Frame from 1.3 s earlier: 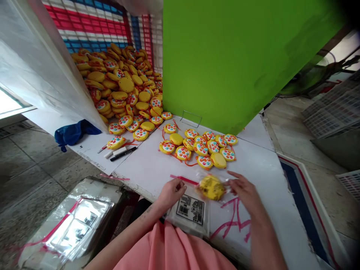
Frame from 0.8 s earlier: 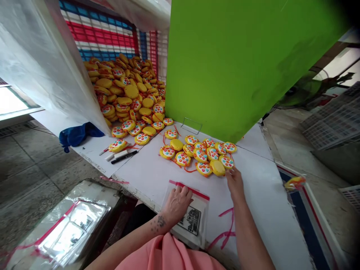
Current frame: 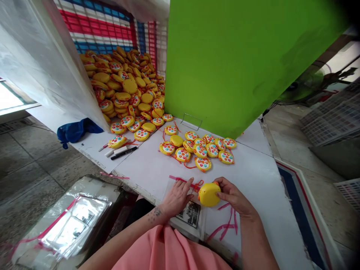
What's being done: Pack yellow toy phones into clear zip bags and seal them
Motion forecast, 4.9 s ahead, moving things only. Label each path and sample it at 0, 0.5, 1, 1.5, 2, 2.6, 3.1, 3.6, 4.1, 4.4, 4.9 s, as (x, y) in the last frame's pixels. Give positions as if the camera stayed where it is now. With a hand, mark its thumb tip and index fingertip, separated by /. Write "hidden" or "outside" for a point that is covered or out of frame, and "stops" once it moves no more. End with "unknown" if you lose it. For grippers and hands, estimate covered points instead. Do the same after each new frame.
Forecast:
yellow toy phone: (209, 194) (192, 197) (193, 195) (182, 199) (184, 201) (183, 200) (184, 200) (185, 199) (184, 199) (213, 186) hidden
clear plastic bag: (188, 210) (187, 210) (187, 205) (180, 197) (179, 202) (180, 202) (181, 200) (180, 201) (179, 199) (213, 186) hidden
pink peel-off strip: hidden hidden hidden (189, 178) (184, 176) (218, 180) hidden hidden hidden hidden hidden
left hand: (193, 196)/(194, 179) (190, 193)/(191, 192) (191, 191)/(193, 192) (179, 181)/(176, 172) (182, 180)/(185, 179) (177, 180)/(178, 180) (179, 181)/(179, 182) (176, 182)/(180, 179) (176, 183)/(174, 188) (178, 188)/(178, 194) (182, 198)/(187, 187)
right hand: (218, 193)/(215, 185) (189, 179)/(185, 178) (202, 185)/(198, 177) (201, 179)/(199, 170) (188, 180)/(184, 170) (232, 179)/(234, 179) (236, 183)/(233, 177) (199, 184)/(197, 181) (199, 183)/(198, 180) (231, 181)/(232, 173) (218, 171)/(218, 166)

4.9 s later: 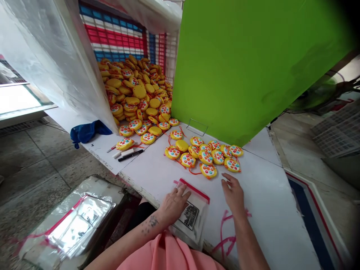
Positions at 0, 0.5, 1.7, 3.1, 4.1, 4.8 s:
yellow toy phone: (209, 171) (207, 186) (206, 182) (196, 185) (196, 184) (188, 194)
left hand: (187, 205)/(192, 193) (188, 195)/(188, 193) (194, 198)/(191, 195) (189, 190)/(189, 188) stops
right hand: (225, 179)/(224, 173) (201, 189)/(207, 180) (209, 186)/(211, 174) (206, 178)/(201, 172) (193, 186)/(197, 171) (196, 181)/(191, 176)

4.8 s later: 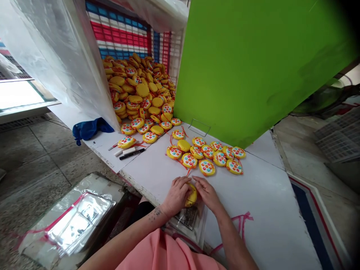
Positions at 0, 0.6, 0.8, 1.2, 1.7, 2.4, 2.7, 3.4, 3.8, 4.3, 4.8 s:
yellow toy phone: (190, 195) (185, 213) (186, 207) (186, 204) (189, 208) (190, 208) (189, 208) (189, 208) (189, 208) (191, 206) (193, 209)
clear plastic bag: (188, 211) (188, 209) (187, 206) (188, 203) (188, 209) (188, 208) (188, 209) (188, 209) (188, 208) (190, 207) (192, 211)
pink peel-off strip: hidden hidden (197, 184) (198, 183) (186, 178) hidden hidden (264, 248) stops
left hand: (191, 191)/(193, 191) (193, 192)/(195, 194) (189, 187)/(187, 177) (187, 181)/(184, 185) (191, 188)/(196, 185) (186, 183)/(186, 185) (186, 186)/(186, 190) (186, 185)/(186, 190) (186, 185)/(185, 191) (185, 187)/(187, 186) (183, 193)/(186, 193)
right hand: (198, 182)/(193, 177) (201, 189)/(199, 179) (206, 188)/(207, 177) (211, 188)/(214, 177) (193, 182)/(188, 172) (254, 209)/(250, 198) (234, 199)/(230, 186) unknown

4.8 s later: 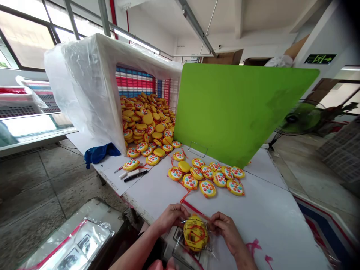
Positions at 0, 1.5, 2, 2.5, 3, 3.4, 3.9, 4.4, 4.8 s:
yellow toy phone: (196, 232) (322, 233) hidden hidden hidden hidden hidden hidden hidden
yellow toy phone: (208, 188) (208, 188) (208, 188) (208, 188) (205, 187) (210, 193) (224, 196) (204, 192) (193, 215)
clear plastic bag: (195, 235) (322, 233) hidden hidden hidden hidden hidden hidden hidden
clear plastic bag: hidden (191, 238) (191, 230) (190, 235) (191, 227) (195, 223) (195, 223) (194, 226) (191, 228)
left hand: (185, 215)/(188, 216) outside/(203, 245) (186, 265)/(196, 236) (188, 264)/(194, 236) (194, 254)/(190, 233) (195, 216)/(191, 205) (199, 219)/(198, 206) (197, 213)/(196, 210) (194, 208)/(193, 207)
right hand: (213, 222)/(212, 222) (216, 208)/(213, 203) (193, 201)/(187, 196) (187, 198)/(180, 196) (203, 189)/(202, 179) (207, 196)/(212, 188) (231, 193)/(229, 193) (209, 191)/(207, 187) (194, 197)/(191, 198)

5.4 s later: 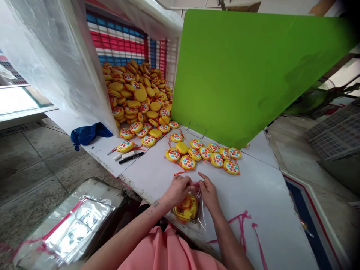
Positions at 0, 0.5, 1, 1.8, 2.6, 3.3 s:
yellow toy phone: (186, 207) (186, 202) (188, 201) (188, 203) (189, 202) (191, 201)
pink peel-off strip: (194, 184) (190, 180) (189, 176) (234, 210) (237, 208) (237, 208)
left hand: (192, 185)/(191, 186) (185, 180)/(183, 175) (186, 179)/(189, 181) (183, 180)/(184, 180) (186, 183)/(186, 184) (182, 182)/(181, 189)
right hand: (200, 181)/(198, 173) (205, 180)/(203, 172) (195, 180)/(192, 170) (243, 203)/(240, 200) (201, 188)/(198, 186) (206, 186)/(202, 184)

